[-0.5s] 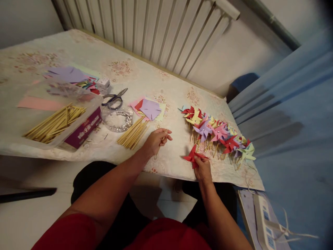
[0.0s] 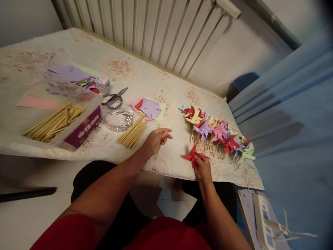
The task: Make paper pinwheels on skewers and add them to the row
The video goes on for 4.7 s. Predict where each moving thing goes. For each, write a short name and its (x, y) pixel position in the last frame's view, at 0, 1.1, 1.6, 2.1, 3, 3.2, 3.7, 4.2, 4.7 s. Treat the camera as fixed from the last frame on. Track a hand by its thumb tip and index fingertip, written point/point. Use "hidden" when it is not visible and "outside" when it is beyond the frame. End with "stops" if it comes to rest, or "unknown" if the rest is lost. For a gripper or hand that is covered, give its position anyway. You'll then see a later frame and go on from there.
red paper pinwheel: (193, 156) (193, 156) (192, 155) (173, 148) (171, 144) stops
wooden skewer: (166, 132) (165, 134) (167, 133) (168, 136) (173, 138) (174, 138) (175, 138) hidden hidden
left hand: (168, 135)/(170, 132) (169, 133)/(169, 134) (170, 136)/(172, 133) (172, 138)/(169, 137) (173, 140)/(173, 140) (174, 140)/(173, 140) (173, 141)/(173, 140) stops
right hand: (194, 155)/(195, 154) (194, 155)/(196, 155) (193, 155)/(195, 155) (177, 148)/(178, 149) (176, 141)/(175, 143) stops

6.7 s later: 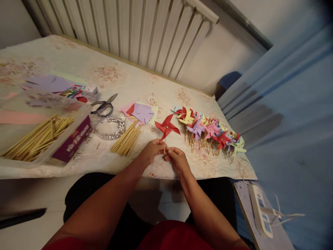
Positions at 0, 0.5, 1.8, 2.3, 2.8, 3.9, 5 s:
left hand: (169, 146)/(164, 146) (169, 148)/(165, 147) (165, 143)/(162, 145) (165, 143)/(162, 145) (161, 138)/(161, 143) (156, 143)/(156, 146) (163, 149)/(161, 150)
right hand: (168, 150)/(167, 152) (163, 153)/(164, 152) (163, 154)/(163, 153) (163, 154)/(163, 153) (163, 153)/(164, 153) (166, 153)/(166, 153) (164, 152)/(163, 147)

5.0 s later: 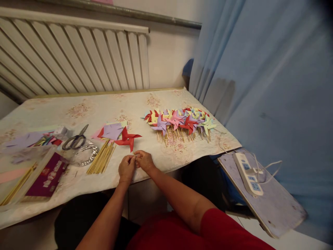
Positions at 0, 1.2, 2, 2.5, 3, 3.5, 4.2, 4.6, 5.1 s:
right hand: (136, 159)/(134, 155) (171, 144)/(172, 144) (174, 142)/(175, 143) (175, 142)/(176, 142) stops

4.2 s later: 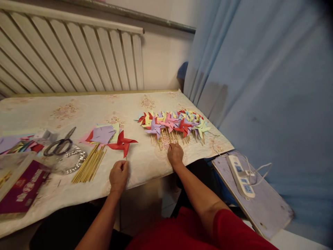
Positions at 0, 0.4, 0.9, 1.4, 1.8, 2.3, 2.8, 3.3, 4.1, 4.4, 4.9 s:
right hand: (171, 146)/(170, 145) (171, 146)/(171, 146) (171, 146)/(171, 147) (172, 146)/(172, 146) (172, 146)/(171, 145) (172, 146)/(171, 145) (174, 147)/(171, 145) (174, 147)/(171, 145) (174, 147)/(172, 145) (173, 148)/(170, 148) (152, 160)/(148, 160)

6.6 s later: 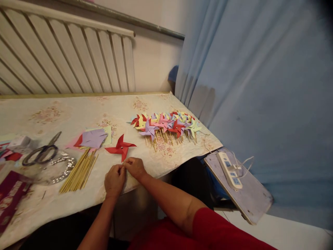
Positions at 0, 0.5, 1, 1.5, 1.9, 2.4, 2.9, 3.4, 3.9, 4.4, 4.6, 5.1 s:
pale green paper pinwheel: (194, 128) (194, 128) (194, 128) (194, 128) (194, 128) (194, 128) (194, 128) (194, 128) (194, 128) (198, 127) (187, 129) (165, 129)
right hand: (124, 164)/(122, 165) (125, 165)/(123, 163) (133, 170)/(131, 168) (143, 172)/(140, 171) (157, 169)/(154, 168) (186, 151)/(183, 152) (198, 145)/(197, 145) (196, 144)/(195, 145) (196, 143)/(195, 144) (196, 144)/(195, 145) (187, 146)/(185, 148) (168, 147)/(167, 150)

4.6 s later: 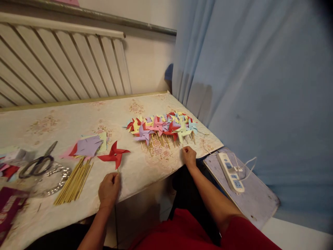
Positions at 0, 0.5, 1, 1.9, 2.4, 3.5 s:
red paper pinwheel: (115, 155) (116, 155) (116, 155) (116, 155) (128, 152) (140, 154)
wooden skewer: (118, 172) (118, 172) (118, 172) (118, 171) (129, 169) (140, 171)
pale green paper pinwheel: (183, 131) (160, 133) stops
left hand: (118, 174)/(119, 176) (118, 175)/(119, 177) (118, 175)/(119, 177) (118, 175)/(119, 177) (130, 172)/(131, 175) (133, 172)/(134, 175)
right hand: (184, 149)/(182, 151) (165, 151)/(164, 154) (163, 150)/(162, 152) (163, 153)/(162, 154) (147, 168)/(145, 170) (140, 170)/(140, 173)

